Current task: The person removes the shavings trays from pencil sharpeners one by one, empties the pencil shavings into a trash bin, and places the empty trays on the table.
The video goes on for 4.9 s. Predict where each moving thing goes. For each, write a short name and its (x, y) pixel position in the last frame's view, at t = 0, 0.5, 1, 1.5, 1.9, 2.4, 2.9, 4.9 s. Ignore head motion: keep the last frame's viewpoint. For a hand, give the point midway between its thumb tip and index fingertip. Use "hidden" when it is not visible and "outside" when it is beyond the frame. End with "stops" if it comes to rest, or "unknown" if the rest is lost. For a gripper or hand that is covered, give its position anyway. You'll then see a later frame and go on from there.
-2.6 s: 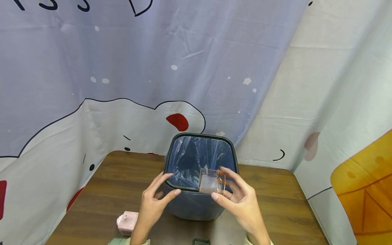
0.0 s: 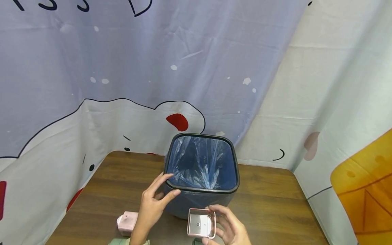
clear pink shavings tray: (202, 223) (202, 225) (198, 230) (196, 234) (193, 236) (185, 239) (177, 241) hidden
right hand: (206, 220) (206, 222) (202, 226) (201, 229) (198, 231) (191, 233) (183, 233) unknown

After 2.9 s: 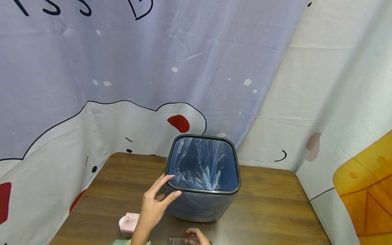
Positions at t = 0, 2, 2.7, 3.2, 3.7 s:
left hand: (175, 182) (175, 182) (172, 182) (146, 200) unknown

